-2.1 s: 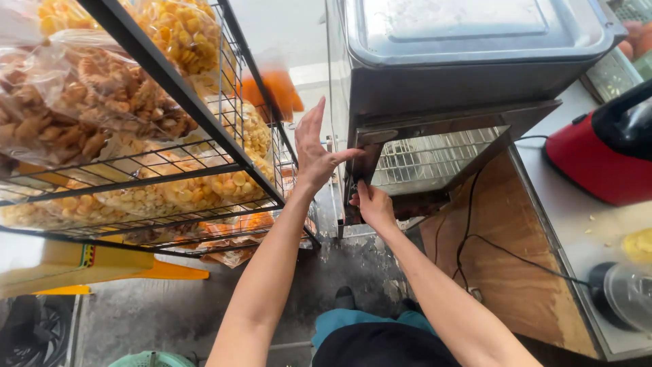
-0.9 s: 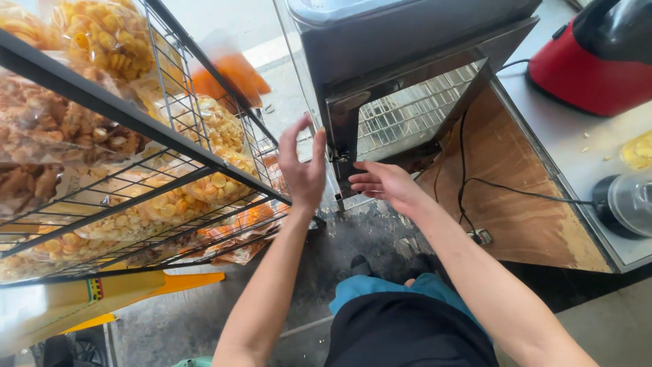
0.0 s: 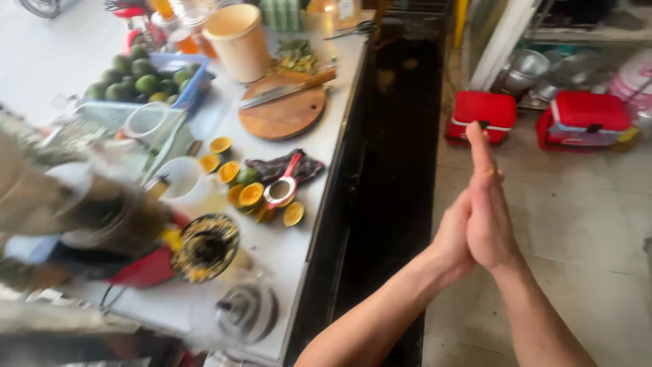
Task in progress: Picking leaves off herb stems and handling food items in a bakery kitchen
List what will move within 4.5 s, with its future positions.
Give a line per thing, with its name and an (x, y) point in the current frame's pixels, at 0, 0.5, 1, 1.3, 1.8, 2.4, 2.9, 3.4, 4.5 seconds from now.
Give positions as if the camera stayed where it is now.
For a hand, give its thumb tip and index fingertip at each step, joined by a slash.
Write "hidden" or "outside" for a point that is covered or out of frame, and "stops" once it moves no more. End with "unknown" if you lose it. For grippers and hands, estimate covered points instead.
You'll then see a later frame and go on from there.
small clear plastic bag: hidden hidden hidden hidden hidden hidden (575, 149) (431, 94) (263, 63)
left hand: (481, 197)/(495, 187) (613, 251)/(622, 260) outside outside outside unknown
right hand: (489, 183)/(477, 137) outside unknown

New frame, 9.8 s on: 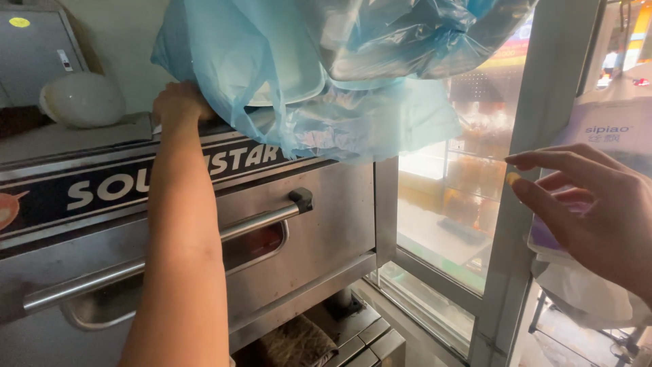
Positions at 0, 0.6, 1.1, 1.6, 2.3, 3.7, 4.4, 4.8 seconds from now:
white foam clamshell box: hidden hidden (217, 134) (442, 361) outside hidden hidden hidden
left hand: (209, 117)/(187, 100) (198, 121)/(200, 116) (165, 180)/(146, 145) outside outside unknown
right hand: (519, 192)/(517, 165) (564, 269)/(549, 247) (569, 322)/(560, 300) (466, 329)/(455, 317) outside unknown

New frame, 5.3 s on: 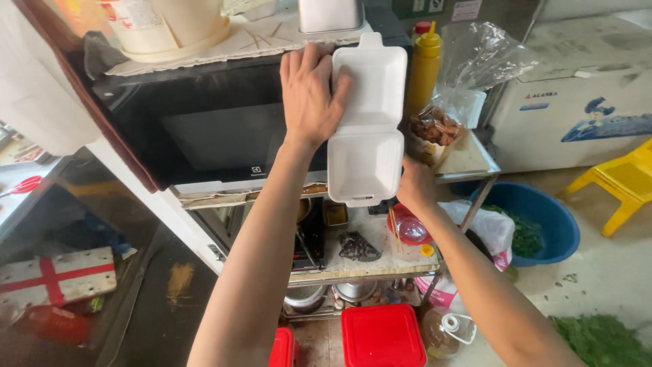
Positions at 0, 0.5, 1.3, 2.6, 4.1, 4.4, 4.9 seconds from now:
white foam clamshell box: (367, 125) (365, 126) (369, 126) (364, 139) (365, 139) stops
left hand: (347, 73)/(338, 67) (344, 73)/(335, 66) (347, 73)/(339, 64) (349, 84)/(339, 79) (349, 86)/(339, 84) (352, 85)/(338, 86) (351, 81)/(342, 75)

